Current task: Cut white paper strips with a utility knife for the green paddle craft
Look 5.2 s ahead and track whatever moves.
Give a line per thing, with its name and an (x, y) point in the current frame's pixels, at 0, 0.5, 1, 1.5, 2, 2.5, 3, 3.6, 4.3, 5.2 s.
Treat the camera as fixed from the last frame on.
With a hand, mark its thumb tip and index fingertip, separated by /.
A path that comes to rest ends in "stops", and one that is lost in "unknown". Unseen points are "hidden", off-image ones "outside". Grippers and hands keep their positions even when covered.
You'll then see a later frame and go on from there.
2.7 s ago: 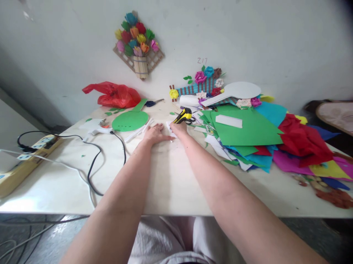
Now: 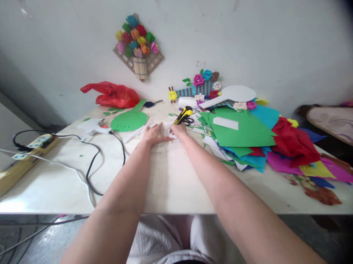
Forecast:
left hand: (171, 137)/(163, 124) (146, 128)/(149, 120) (161, 133)/(171, 127) (162, 134)/(172, 129) (166, 133)/(172, 130) (166, 133)/(172, 130) (166, 133)/(171, 130) (164, 131)/(168, 128) stops

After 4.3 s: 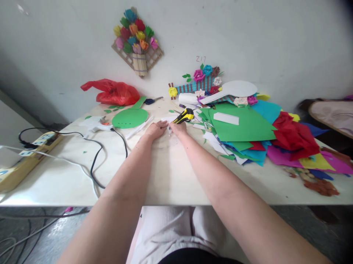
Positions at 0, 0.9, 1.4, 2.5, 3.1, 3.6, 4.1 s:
yellow and black utility knife: (184, 117) (185, 117) (185, 116) (184, 116) (197, 115) stops
thin white paper strip: hidden hidden hidden hidden hidden (163, 127) (156, 122)
left hand: (164, 128)/(168, 125) (164, 128)/(168, 125) (164, 128)/(168, 125) (165, 128)/(168, 125) (168, 129)/(169, 126) (169, 134)/(166, 124) (153, 127)/(156, 121)
right hand: (170, 123)/(170, 126) (171, 125)/(170, 126) (171, 125)/(171, 126) (171, 126)/(171, 127) (178, 123)/(177, 122) stops

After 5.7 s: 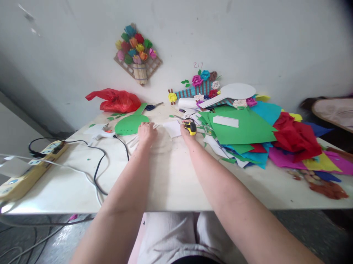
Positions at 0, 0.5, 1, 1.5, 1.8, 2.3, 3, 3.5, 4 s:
yellow and black utility knife: (190, 126) (190, 125) (190, 125) (191, 122) (191, 122) (182, 120) (179, 118) stops
small white paper sheet: (173, 129) (175, 132) (174, 134) (175, 136) (172, 137) stops
left hand: (155, 129)/(155, 126) (172, 135)/(168, 132) (176, 140)/(166, 125) (175, 140)/(165, 123) (173, 140)/(164, 127) stops

